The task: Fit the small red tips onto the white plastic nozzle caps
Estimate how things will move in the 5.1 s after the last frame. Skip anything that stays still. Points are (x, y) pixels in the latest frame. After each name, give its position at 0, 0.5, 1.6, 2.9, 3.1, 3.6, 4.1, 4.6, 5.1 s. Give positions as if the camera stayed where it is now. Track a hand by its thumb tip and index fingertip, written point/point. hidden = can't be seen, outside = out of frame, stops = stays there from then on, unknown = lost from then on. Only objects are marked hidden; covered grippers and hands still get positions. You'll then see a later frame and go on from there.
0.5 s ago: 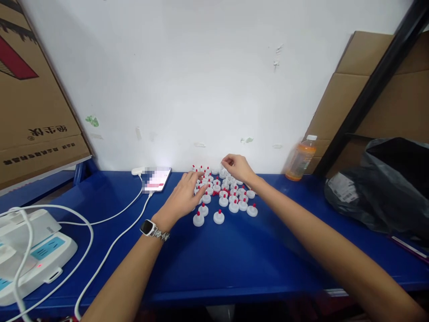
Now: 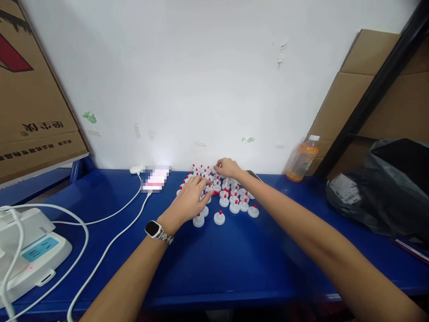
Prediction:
white plastic nozzle cap: hidden hidden (209, 187) (216, 189) (215, 181) (223, 176) hidden hidden hidden
left hand: (213, 191)/(213, 187) (212, 190)/(211, 184) (212, 192)/(211, 191) (220, 194)/(219, 191) (218, 191)/(214, 171) (215, 192)/(213, 182) (217, 193)/(215, 185) (217, 186)/(216, 183) (218, 184)/(217, 182)
right hand: (216, 168)/(217, 170) (216, 162)/(216, 164) (214, 189)/(216, 191) (218, 182)/(219, 191) (221, 171)/(222, 183) (225, 172)/(225, 172) (222, 174)/(220, 175) (223, 175)/(220, 174) (228, 183)/(227, 184)

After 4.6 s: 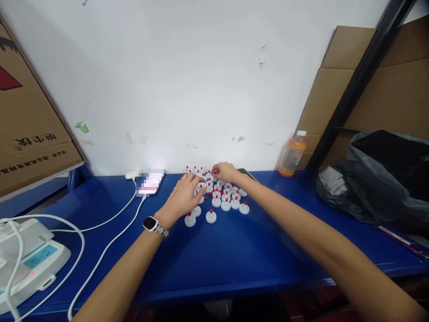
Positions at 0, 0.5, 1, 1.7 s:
right hand: (215, 175)/(212, 174) (218, 183)/(218, 184) (208, 192)/(207, 190) (210, 182)/(213, 184)

